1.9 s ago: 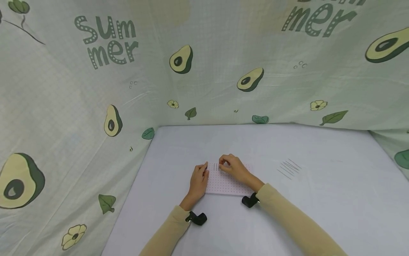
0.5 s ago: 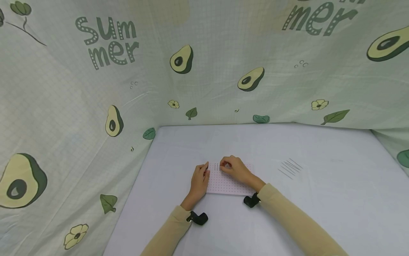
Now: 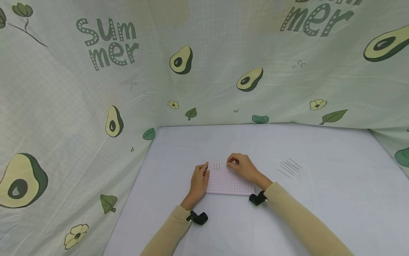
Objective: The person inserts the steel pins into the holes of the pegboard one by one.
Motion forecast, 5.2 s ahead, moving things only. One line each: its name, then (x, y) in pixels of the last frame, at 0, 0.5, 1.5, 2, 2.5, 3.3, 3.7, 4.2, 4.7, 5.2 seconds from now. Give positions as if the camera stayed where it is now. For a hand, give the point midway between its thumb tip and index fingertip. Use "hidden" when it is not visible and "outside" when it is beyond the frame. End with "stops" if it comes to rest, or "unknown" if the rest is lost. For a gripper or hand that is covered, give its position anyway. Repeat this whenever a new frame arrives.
right hand: (229, 165) (245, 161) (282, 166) (288, 171) (288, 173) stops

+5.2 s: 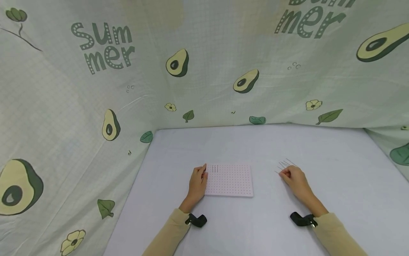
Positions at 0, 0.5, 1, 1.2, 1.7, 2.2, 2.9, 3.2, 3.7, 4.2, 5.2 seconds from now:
thin steel pin: (281, 173) (279, 164) (264, 163) (255, 164) (238, 165) (225, 166) (219, 167) stops
right hand: (285, 176) (284, 167) (268, 164) (258, 163) (241, 164) (227, 166) (221, 167) (221, 168) (221, 169) (228, 166) (262, 161)

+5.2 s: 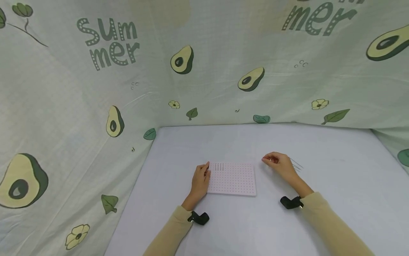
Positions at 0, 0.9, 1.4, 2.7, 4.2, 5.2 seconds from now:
right hand: (266, 161) (289, 166) (291, 168) (291, 170) (292, 172) (292, 173)

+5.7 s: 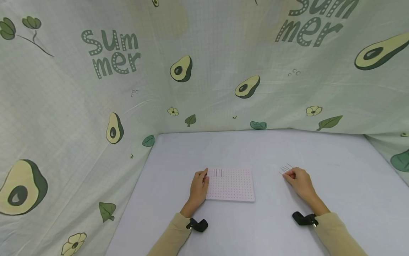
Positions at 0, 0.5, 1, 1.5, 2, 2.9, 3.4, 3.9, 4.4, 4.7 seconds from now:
thin steel pin: (282, 174) (282, 174) (284, 169) (280, 168) (268, 167) (244, 167) (230, 170) (226, 172) stops
right hand: (290, 178) (289, 177) (290, 172) (285, 168) (273, 166) (247, 165) (233, 169) (228, 171) stops

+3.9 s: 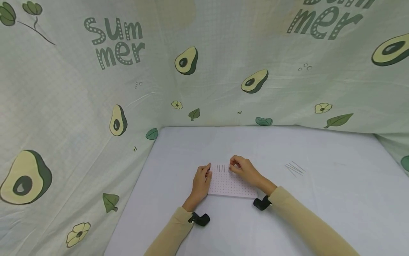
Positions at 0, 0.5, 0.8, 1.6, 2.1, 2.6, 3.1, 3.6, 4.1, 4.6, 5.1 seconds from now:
right hand: (232, 168) (230, 168) (229, 169) (231, 171) (245, 167) (265, 164) (284, 162) (293, 166) (295, 170) stops

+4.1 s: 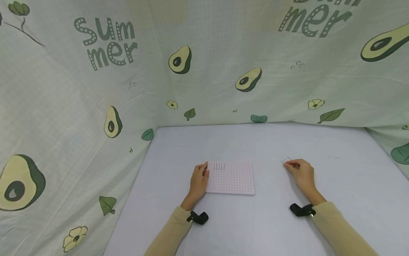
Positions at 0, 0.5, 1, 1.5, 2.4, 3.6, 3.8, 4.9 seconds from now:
thin steel pin: hidden hidden hidden hidden (282, 165) (283, 160) (281, 158) (247, 162)
right hand: (290, 165) (289, 166) (290, 166) (290, 166) (289, 167) (288, 162) (286, 160) (251, 160)

